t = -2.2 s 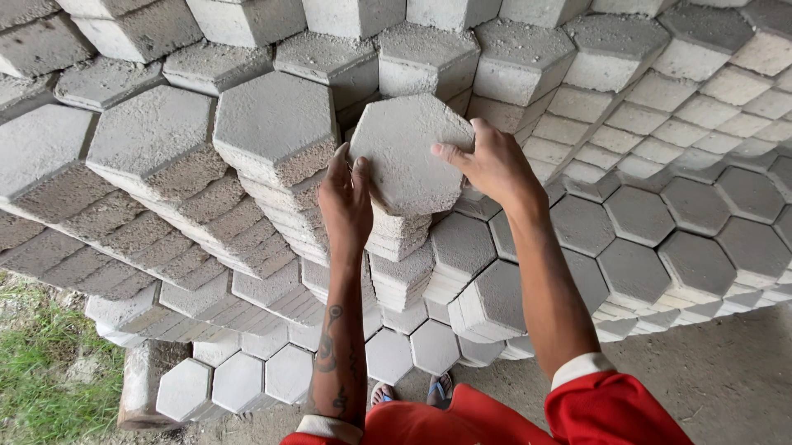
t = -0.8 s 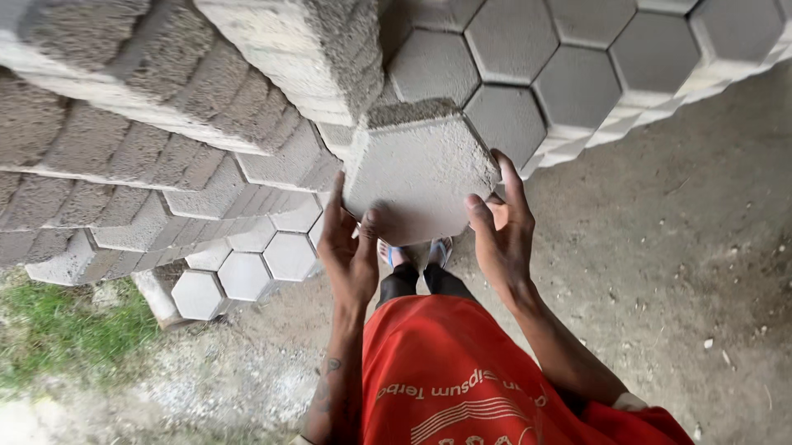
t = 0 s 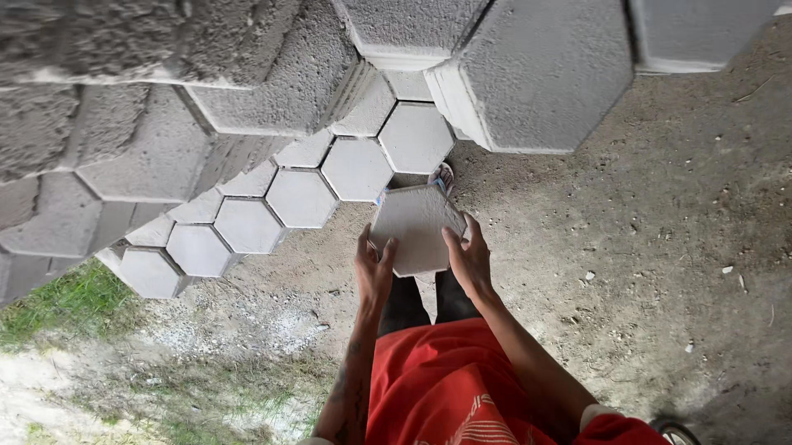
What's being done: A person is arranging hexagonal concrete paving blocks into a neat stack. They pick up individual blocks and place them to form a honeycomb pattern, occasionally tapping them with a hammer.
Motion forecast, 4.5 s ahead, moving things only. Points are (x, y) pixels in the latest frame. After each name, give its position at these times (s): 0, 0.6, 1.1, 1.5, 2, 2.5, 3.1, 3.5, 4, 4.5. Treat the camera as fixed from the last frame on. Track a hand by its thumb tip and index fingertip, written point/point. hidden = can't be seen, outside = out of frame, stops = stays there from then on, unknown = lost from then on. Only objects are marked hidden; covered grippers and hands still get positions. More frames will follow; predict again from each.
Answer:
gray hexagonal paving block: (417, 229) (396, 133) (399, 133) (395, 116) (401, 100) (389, 108) stops
left hand: (396, 239)/(370, 223) (378, 144)/(358, 125) (385, 177)/(392, 146) (379, 149)/(387, 125) (382, 146)/(388, 112) (404, 220)/(389, 189) (382, 268)/(360, 243) (246, 322)/(225, 262) unknown
right hand: (445, 228)/(463, 213) (419, 137)/(438, 122) (409, 174)/(405, 145) (411, 157)/(402, 128) (414, 146)/(404, 113) (427, 215)/(431, 190) (441, 236)/(447, 198) (389, 275)/(394, 223) (165, 362)/(183, 235) unknown

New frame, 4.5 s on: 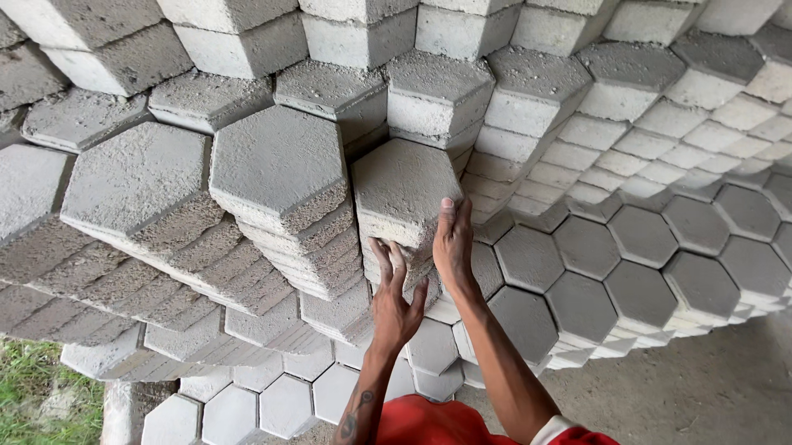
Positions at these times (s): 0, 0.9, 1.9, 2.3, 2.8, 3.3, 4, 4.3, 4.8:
gray hexagonal paving block: (405, 188) (406, 223) (408, 238) (405, 248) (409, 248) (430, 345) (439, 424) (438, 374) (433, 357)
left hand: (425, 280)/(395, 239) (393, 266)/(351, 242) (372, 259)/(348, 239) (366, 268)/(347, 249) (365, 271)/(348, 250) (398, 357)/(377, 331) (425, 412)/(415, 405) (423, 363)/(414, 357) (421, 346)/(415, 337)
right hand: (449, 200)/(451, 195) (434, 285)/(452, 260) (453, 231)/(480, 199) (436, 239)/(454, 216) (436, 251)/(456, 226) (476, 354)/(482, 340) (465, 418)/(469, 417) (461, 369)/(465, 366) (454, 359)/(463, 354)

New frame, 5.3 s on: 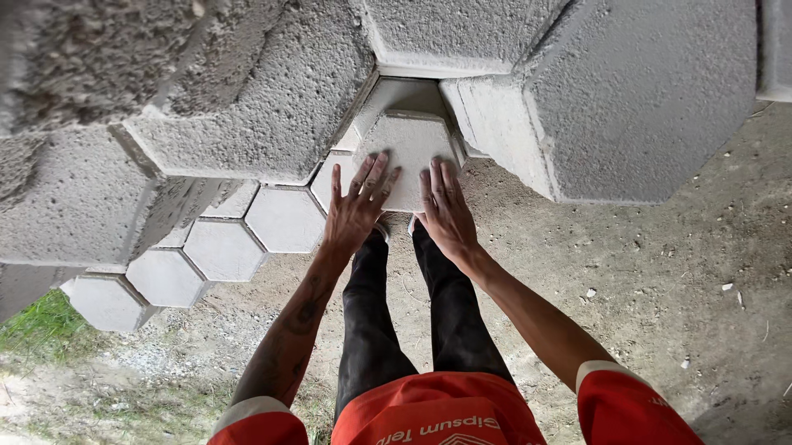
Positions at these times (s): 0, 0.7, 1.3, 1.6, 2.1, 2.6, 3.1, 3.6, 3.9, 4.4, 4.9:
gray hexagonal paving block: (406, 161) (404, 127) (407, 114) stops
left hand: (380, 200)/(402, 170) (387, 179)/(399, 134) (381, 218)/(376, 170) (375, 322)/(354, 287) outside unknown
right hand: (416, 209)/(419, 172) (422, 180)/(421, 144) (423, 223)/(432, 186) (410, 308)/(422, 264) outside/(285, 429) unknown

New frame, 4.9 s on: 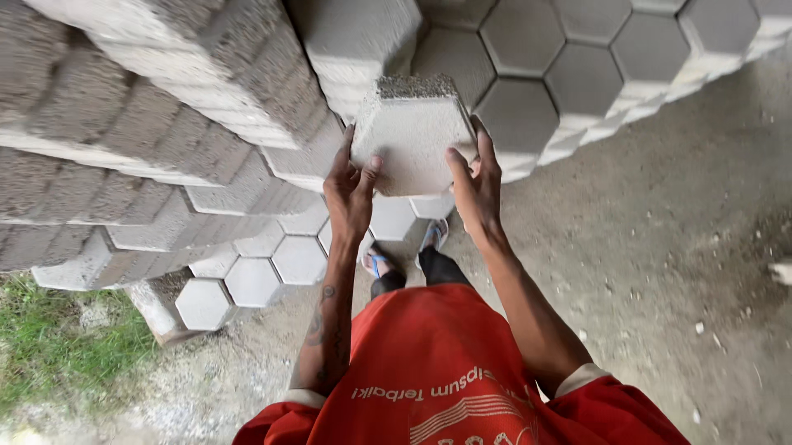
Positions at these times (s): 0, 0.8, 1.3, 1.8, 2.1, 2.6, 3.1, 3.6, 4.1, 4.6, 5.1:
gray hexagonal paving block: (413, 140) (431, 196) (433, 170) (432, 173) (431, 164) (431, 158) (431, 159) (427, 166) stops
gray hexagonal paving block: (359, 31) (359, 31) (359, 31) (359, 31) (359, 31) (359, 31) (359, 31) (359, 31) (359, 31) (346, 16) (368, 48)
left hand: (378, 154)/(350, 124) (419, 188)/(403, 188) (422, 171)/(404, 162) (417, 196)/(429, 179) (418, 181)/(427, 167) (423, 182)/(427, 164) (421, 188)/(426, 166) (390, 230)/(373, 222) (376, 205)/(368, 198) (371, 80)/(329, 74) (347, 68)/(310, 67)
right hand: (451, 150)/(472, 119) (446, 190)/(457, 189) (449, 173)/(464, 165) (443, 207)/(442, 178) (441, 197)/(441, 170) (444, 193)/(438, 167) (440, 194)/(440, 167) (435, 210)/(442, 193) (413, 166)/(424, 156) (395, 4)/outside (398, 108)/(415, 84)

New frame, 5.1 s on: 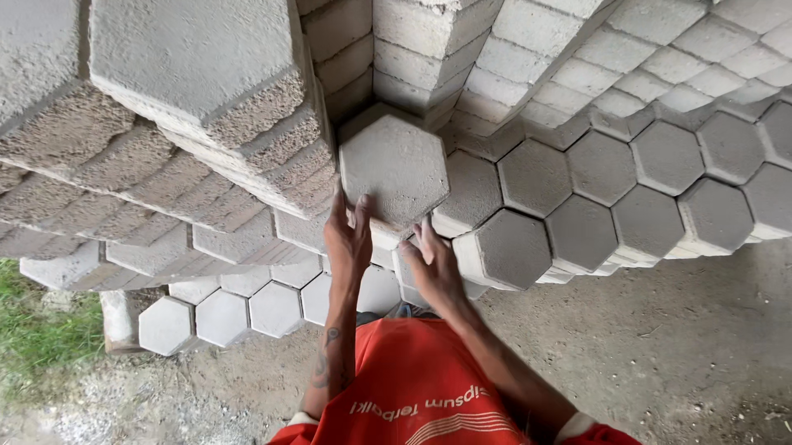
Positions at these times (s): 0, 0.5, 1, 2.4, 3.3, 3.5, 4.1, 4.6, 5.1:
gray hexagonal paving block: (394, 171) (398, 172) (415, 233) (438, 268) (442, 253) (442, 255) (432, 263) stops
left hand: (366, 193)/(337, 178) (373, 200)/(354, 197) (384, 256)/(357, 228) (427, 298)/(424, 277) (423, 283)/(435, 263) (419, 287)/(432, 264) (419, 291)/(422, 272) (369, 226)/(368, 213) (370, 208)/(353, 198)
right hand: (400, 241)/(424, 216) (431, 154)/(437, 137) (459, 247)/(470, 223) (432, 306)/(446, 280) (439, 293)/(445, 265) (439, 294)/(445, 267) (440, 251)/(436, 240) (424, 167)/(424, 153) (422, 202)/(438, 192)

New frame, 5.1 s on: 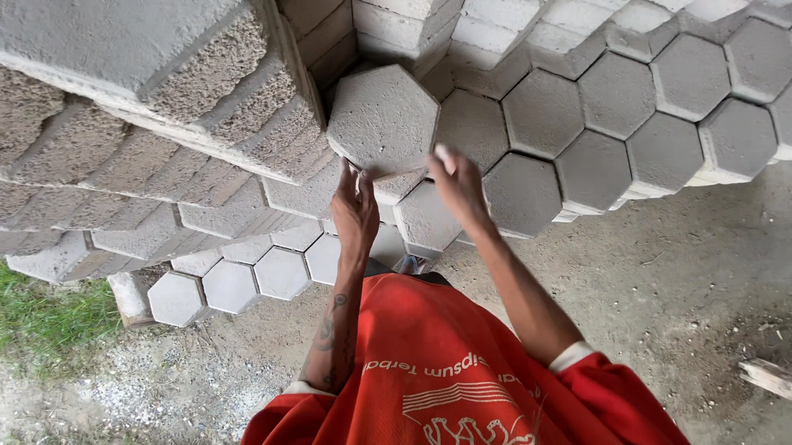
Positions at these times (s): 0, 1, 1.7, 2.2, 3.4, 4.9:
gray hexagonal paving block: (382, 120) (396, 142) (436, 252) (444, 245) (448, 212) (427, 217)
gray hexagonal paving block: hidden hidden (370, 130) (370, 130) (370, 130) (390, 129)
left hand: (365, 169)/(344, 157) (349, 168)/(339, 144) (401, 255)/(388, 234) (422, 231)/(410, 225) (431, 246)/(436, 216) (352, 180)/(349, 168)
right hand: (424, 156)/(440, 142) (430, 122)/(445, 107) (465, 258)/(480, 239) (467, 262)/(478, 244) (447, 254)/(457, 228) (417, 152)/(427, 154)

